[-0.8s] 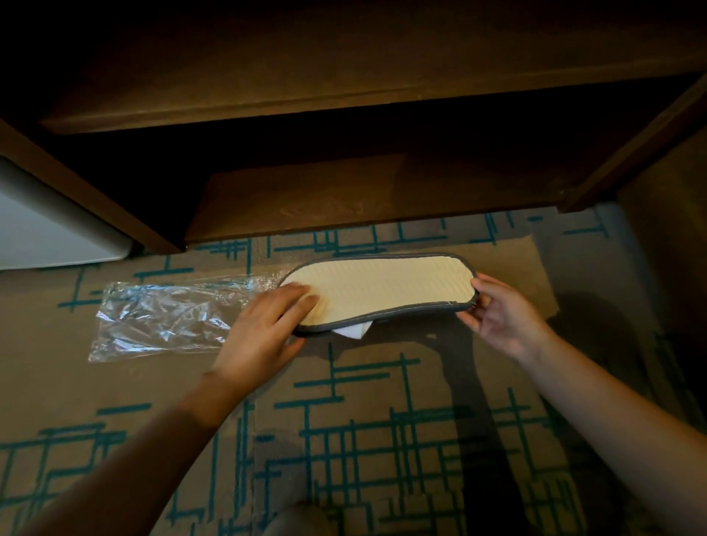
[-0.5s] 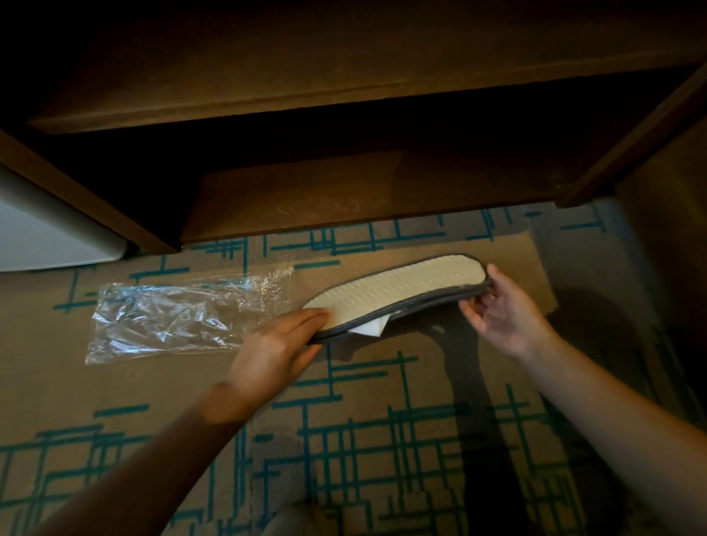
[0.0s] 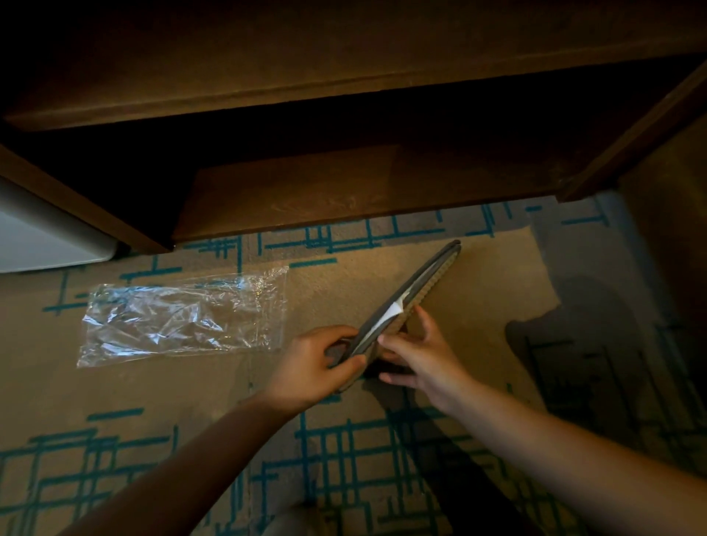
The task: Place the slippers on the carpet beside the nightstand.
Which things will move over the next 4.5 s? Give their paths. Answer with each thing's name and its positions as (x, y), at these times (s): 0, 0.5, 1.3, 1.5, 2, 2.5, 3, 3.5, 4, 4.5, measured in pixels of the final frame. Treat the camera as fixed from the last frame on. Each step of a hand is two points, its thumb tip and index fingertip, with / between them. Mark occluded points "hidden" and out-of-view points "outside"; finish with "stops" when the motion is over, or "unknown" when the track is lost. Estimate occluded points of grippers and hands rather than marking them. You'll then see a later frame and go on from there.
white slipper with gray trim: (400, 303) (379, 292) (539, 414) (544, 412) (544, 412) (541, 409) (552, 411) (607, 415) (610, 414) (619, 416)
white slipper with gray trim: (411, 308) (410, 321) (571, 309) (543, 297) (445, 293) (489, 330) (495, 331) (541, 331) (547, 330) (558, 330)
left hand: (364, 357)/(370, 333) (330, 326)/(338, 312) (453, 389)/(462, 384) (418, 303)/(428, 305) (374, 302)/(385, 290) (426, 344)/(440, 297) (399, 354)/(454, 340) (448, 354)/(497, 327) (458, 351)/(501, 330) (472, 350)/(514, 327)
right hand: (377, 340)/(405, 302) (392, 361)/(397, 335) (548, 367)/(554, 347) (520, 352)/(524, 335) (430, 390)/(463, 356) (421, 449)/(465, 412) (419, 442)/(469, 408) (468, 421)/(522, 395) (468, 430)/(517, 401) (480, 424)/(527, 398)

